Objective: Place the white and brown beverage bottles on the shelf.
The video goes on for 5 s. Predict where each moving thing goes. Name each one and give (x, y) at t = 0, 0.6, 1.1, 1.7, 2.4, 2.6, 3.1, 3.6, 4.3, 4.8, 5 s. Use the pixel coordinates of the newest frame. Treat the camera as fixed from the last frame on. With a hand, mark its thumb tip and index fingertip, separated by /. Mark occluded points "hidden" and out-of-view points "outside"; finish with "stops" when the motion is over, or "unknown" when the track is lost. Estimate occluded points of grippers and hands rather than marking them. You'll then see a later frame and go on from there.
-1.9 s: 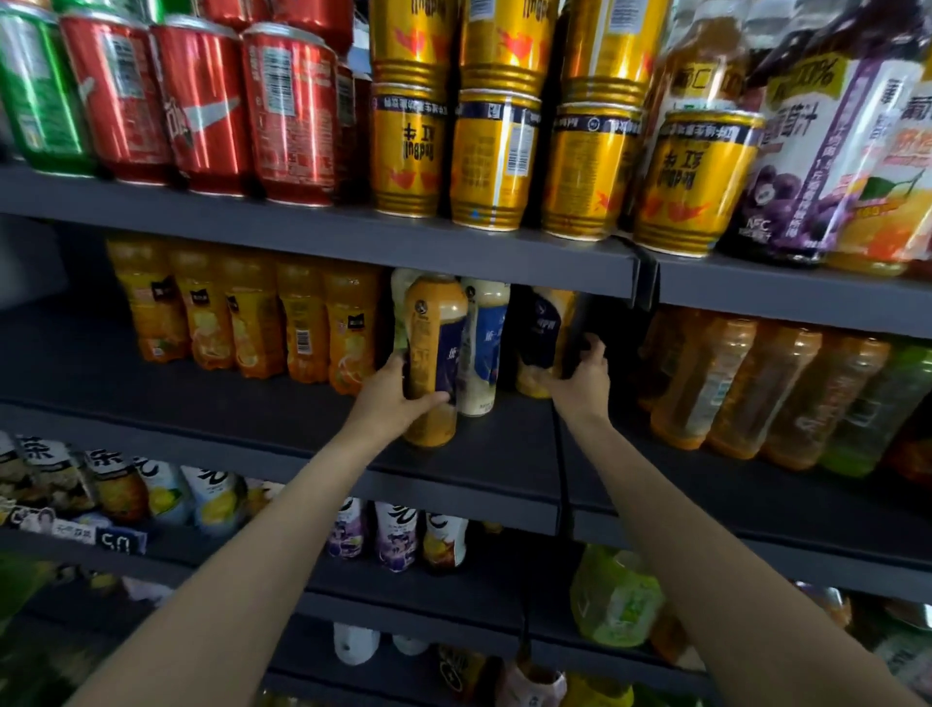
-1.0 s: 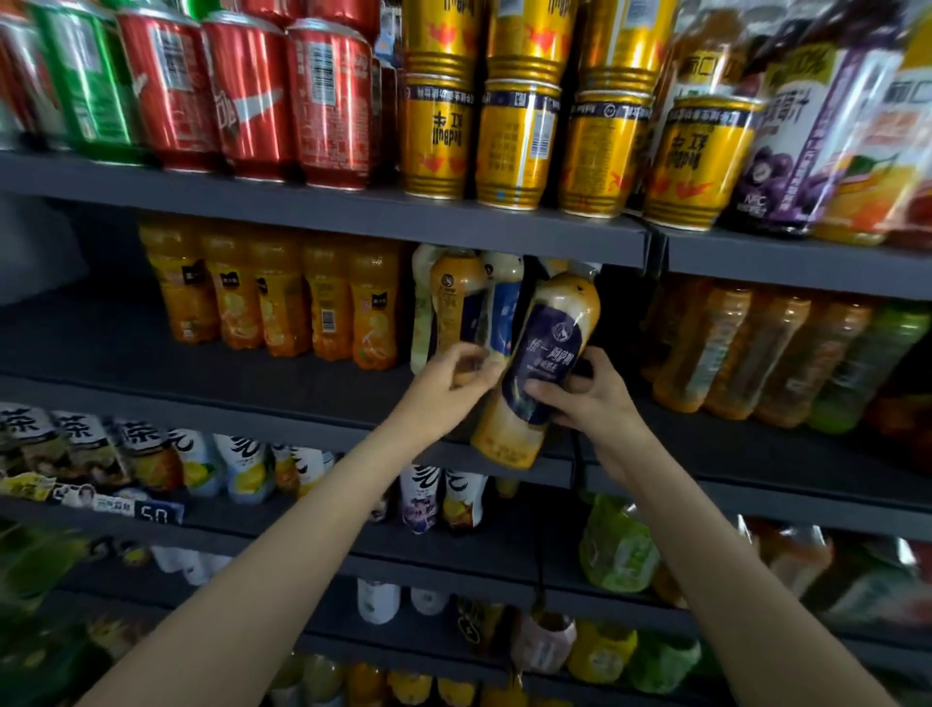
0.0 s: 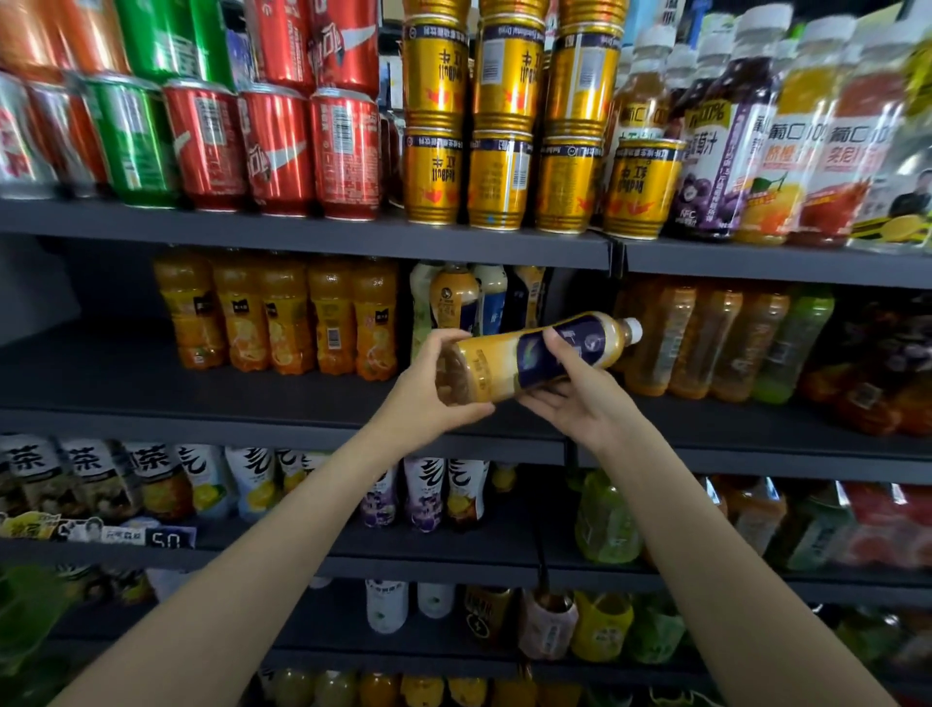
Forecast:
yellow milk tea bottle with navy label: (454, 303) (454, 303) (456, 329) (451, 333) (428, 330) stops
yellow milk tea bottle with navy label: (536, 359) (531, 368) (531, 356) (503, 333) (482, 322) stops
yellow milk tea bottle with navy label: (527, 296) (527, 296) (527, 296) (527, 296) (527, 296) (529, 300) (536, 310) (526, 350) (536, 388) (579, 385) (584, 385)
left hand: (494, 400)/(472, 335) (499, 454)/(472, 389) (461, 389)/(439, 358) (463, 352)/(433, 328) (446, 352)/(403, 329) (449, 352)/(406, 334) (444, 353)/(406, 338) (521, 327)/(498, 311) (502, 407)/(516, 413) (541, 428)/(517, 373) (521, 410)/(515, 403)
right hand: (535, 338)/(537, 347) (506, 384)/(518, 366) (511, 390)/(534, 339) (482, 348)/(513, 323) (525, 340)/(548, 334) (512, 332)/(535, 326) (512, 356)/(543, 348) (534, 428)/(554, 401) (520, 402)/(528, 384) (556, 375)/(552, 381) (568, 372)/(559, 370)

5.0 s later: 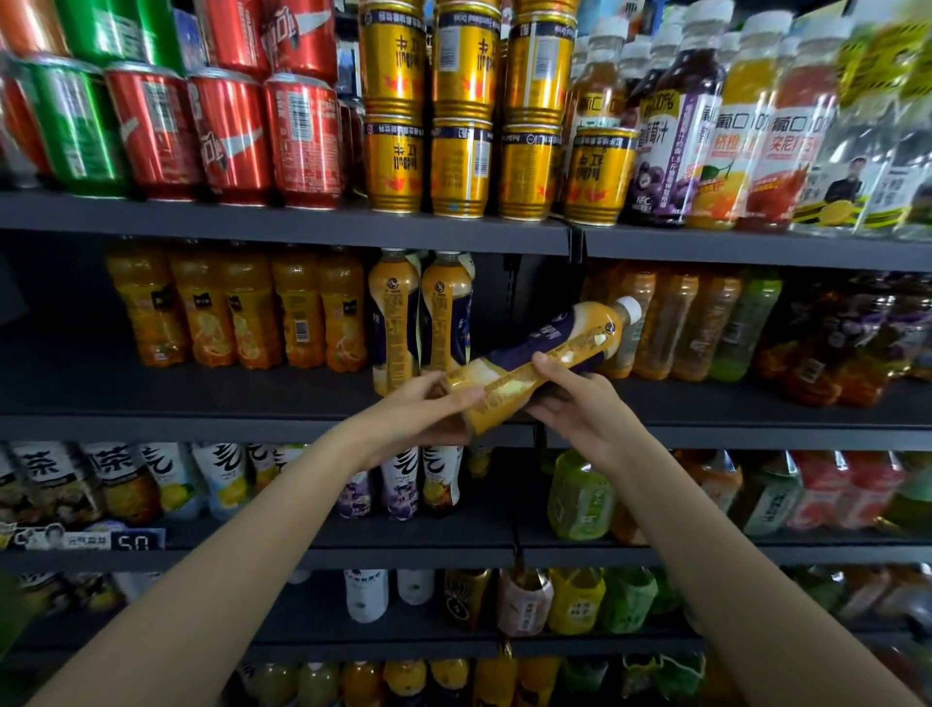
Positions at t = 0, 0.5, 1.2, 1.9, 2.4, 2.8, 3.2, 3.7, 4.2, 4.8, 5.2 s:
yellow milk tea bottle with navy label: (395, 319) (395, 319) (395, 318) (396, 323) (395, 323) (396, 323) (396, 324) (397, 322) (476, 327) (500, 316) (496, 320)
yellow milk tea bottle with navy label: (446, 313) (446, 313) (446, 313) (446, 313) (439, 310) (475, 316) (490, 306) (488, 302) hidden hidden hidden
yellow milk tea bottle with navy label: (539, 364) (551, 361) (517, 328) (495, 309) (489, 305) hidden hidden hidden hidden hidden hidden
left hand: (485, 394)/(481, 388) (480, 417)/(476, 358) (413, 348)/(364, 312) (412, 354)/(379, 343) (413, 356)/(381, 335) (416, 357)/(381, 336) (413, 357)/(383, 334) (415, 356)/(386, 334) (482, 369)/(456, 338) (466, 376)/(469, 339) (450, 375)/(452, 344)
right hand: (531, 356)/(523, 354) (530, 368)/(533, 360) (501, 353)/(528, 323) (478, 325)/(506, 320) (437, 371)/(458, 346) (467, 384)/(491, 362) (479, 356)/(505, 341) (478, 350)/(506, 339) (480, 365)/(482, 339) (478, 364)/(514, 342) (476, 378)/(510, 349)

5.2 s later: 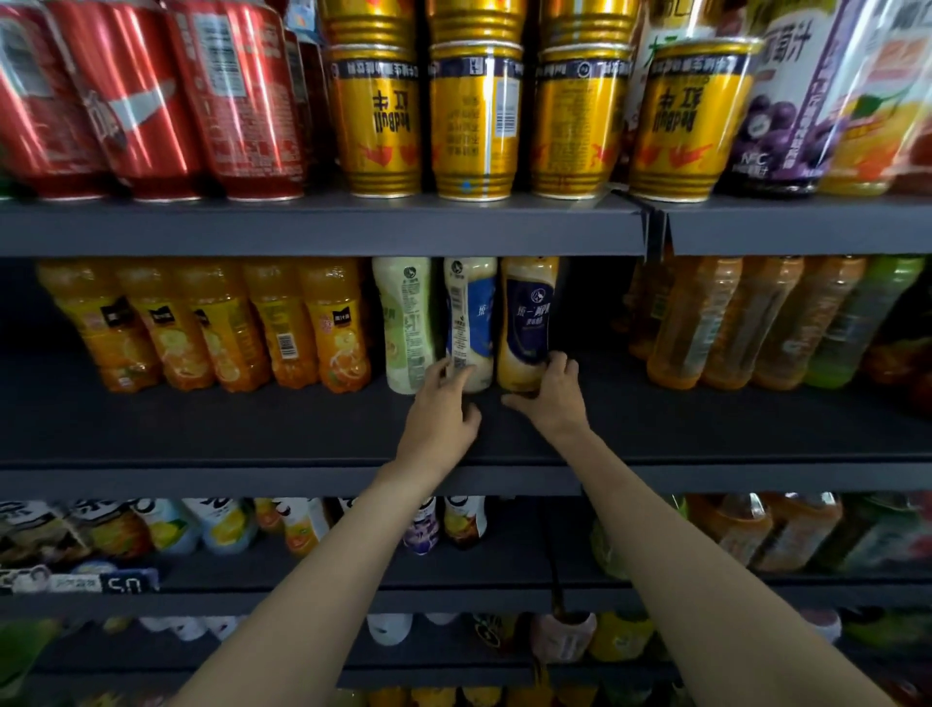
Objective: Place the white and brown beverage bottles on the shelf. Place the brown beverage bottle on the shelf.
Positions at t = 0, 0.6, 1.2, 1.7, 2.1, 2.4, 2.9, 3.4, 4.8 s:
brown tea bottle with white cap: (693, 322) (693, 322) (703, 326) (810, 371) (828, 380) (853, 396) (846, 390) (861, 388) (914, 390)
left hand: (472, 400)/(473, 358) (651, 368)/(626, 335) (727, 365)/(678, 347) (766, 439)/(725, 404) (789, 425)/(725, 390) (810, 430)/(761, 388) (763, 453)/(726, 372) (770, 480)/(718, 410) (804, 434)/(758, 405)
right hand: (503, 397)/(545, 356) (725, 383)/(762, 351) (741, 400)/(753, 359) (827, 353)/(790, 331) (877, 340)/(813, 349) (868, 360)/(818, 358) (857, 363)/(831, 362) (913, 396)/(864, 339) outside/(889, 333)

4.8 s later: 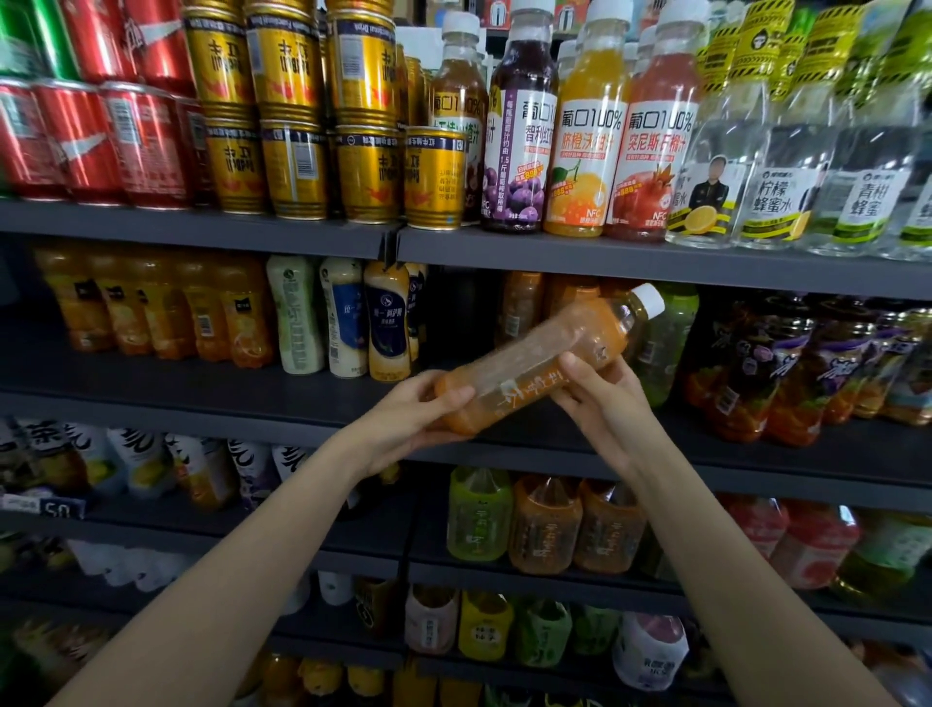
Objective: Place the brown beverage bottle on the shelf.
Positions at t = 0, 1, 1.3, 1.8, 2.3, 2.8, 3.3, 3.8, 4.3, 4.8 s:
brown tea bottle with white cap: (542, 364) (462, 358) (442, 337) (440, 335) (437, 333) (435, 328) stops
brown tea bottle with white cap: (520, 309) (520, 309) (520, 309) (516, 309) (498, 333) (502, 343) (485, 369) (497, 395) (480, 394) (493, 373)
left hand: (474, 392)/(475, 378) (489, 391)/(451, 348) (462, 358)/(425, 338) (458, 357)/(426, 332) (453, 357)/(422, 331) (437, 386)/(430, 344) (461, 385)/(476, 396) (462, 417)/(437, 388) (433, 453)/(404, 393) (459, 434)/(439, 380)
right hand: (564, 356)/(562, 331) (485, 374)/(506, 333) (498, 346)/(529, 328) (503, 339)/(545, 318) (494, 374)/(515, 357) (494, 377)/(529, 354) (488, 360)/(490, 345) (498, 375)/(512, 382) (483, 379)/(491, 376) (487, 386)/(501, 355)

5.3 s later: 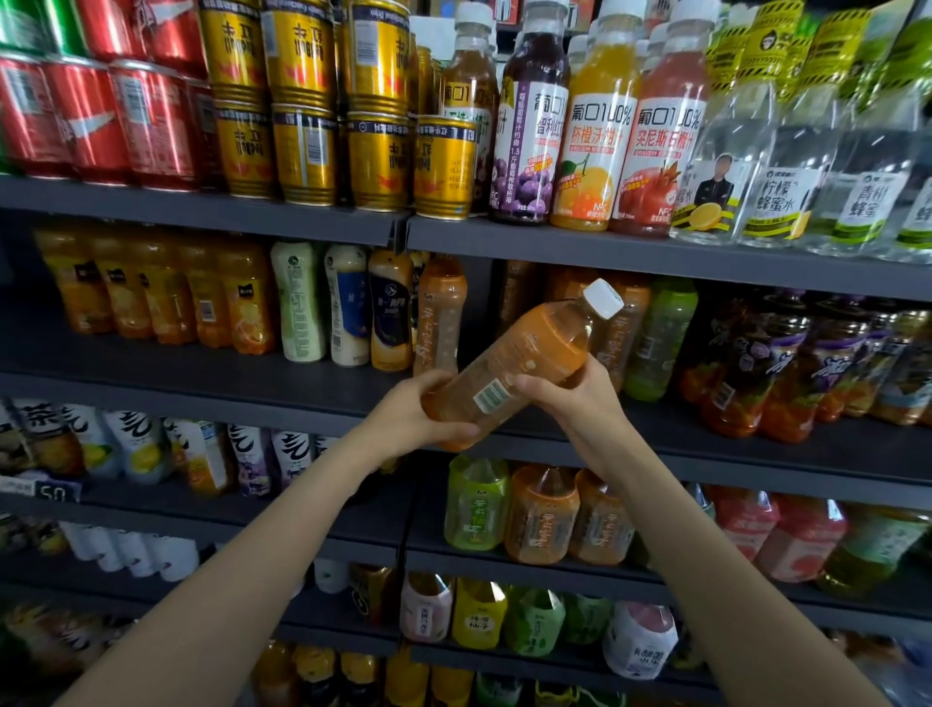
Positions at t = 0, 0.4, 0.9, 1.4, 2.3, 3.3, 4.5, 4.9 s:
brown tea bottle with white cap: (520, 367) (536, 359) (576, 353) (524, 341) (467, 313) stops
brown tea bottle with white cap: (515, 292) (515, 292) (515, 292) (515, 292) (515, 292) (504, 313) (563, 352) (572, 375)
left hand: (480, 430)/(467, 377) (476, 392)/(451, 335) (490, 402)/(483, 363) (446, 361)/(422, 330) (450, 343)/(404, 326) (450, 353)/(406, 331) (510, 387)/(490, 354) (528, 420)/(511, 384)
right hand: (513, 380)/(525, 345) (546, 363)/(554, 344) (575, 371)/(581, 340) (510, 356)/(530, 319) (453, 331)/(478, 310) (491, 343)/(522, 333) (582, 324)/(571, 333) (564, 374)/(570, 354)

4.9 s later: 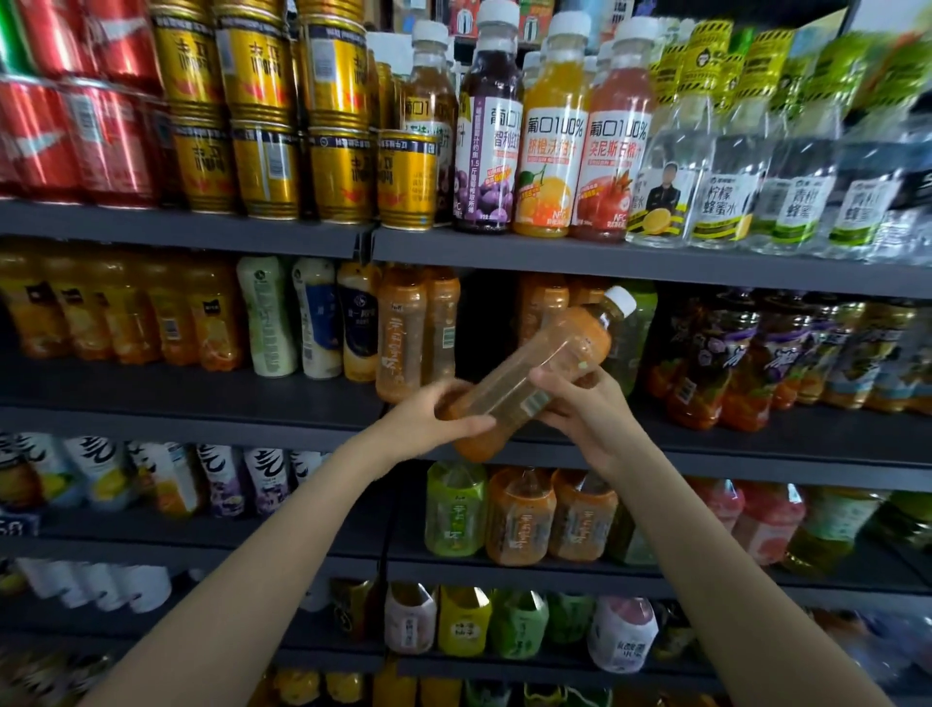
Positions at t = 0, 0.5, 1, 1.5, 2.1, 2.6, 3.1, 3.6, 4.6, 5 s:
brown tea bottle with white cap: (400, 332) (400, 332) (400, 332) (399, 328) (400, 332) (401, 332) (401, 330) (416, 335) (485, 331) (487, 329)
brown tea bottle with white cap: (441, 324) (441, 324) (441, 324) (441, 324) (441, 324) (441, 324) (433, 316) (475, 318) hidden hidden
brown tea bottle with white cap: (536, 376) (524, 363) (502, 344) (502, 347) (481, 344) (481, 317) (480, 314) hidden hidden hidden
brown tea bottle with white cap: (543, 303) (543, 303) (543, 303) (543, 303) (543, 303) (543, 303) (543, 303) (543, 303) (531, 321) (536, 324)
left hand: (498, 422)/(481, 388) (475, 425)/(442, 368) (459, 401)/(417, 346) (408, 369)/(369, 335) (418, 356)/(390, 334) (416, 358)/(390, 336) (416, 358)/(387, 332) (427, 362)/(407, 336) (496, 350)/(472, 332) (476, 372)/(452, 344)
right hand: (530, 376)/(537, 356) (516, 356)/(533, 341) (484, 367)/(487, 341) (484, 365)/(511, 333) (470, 389)/(496, 358) (472, 346)/(492, 338) (423, 362)/(445, 332) (465, 350)/(494, 333) (512, 360)/(548, 344) (508, 366)/(547, 350)

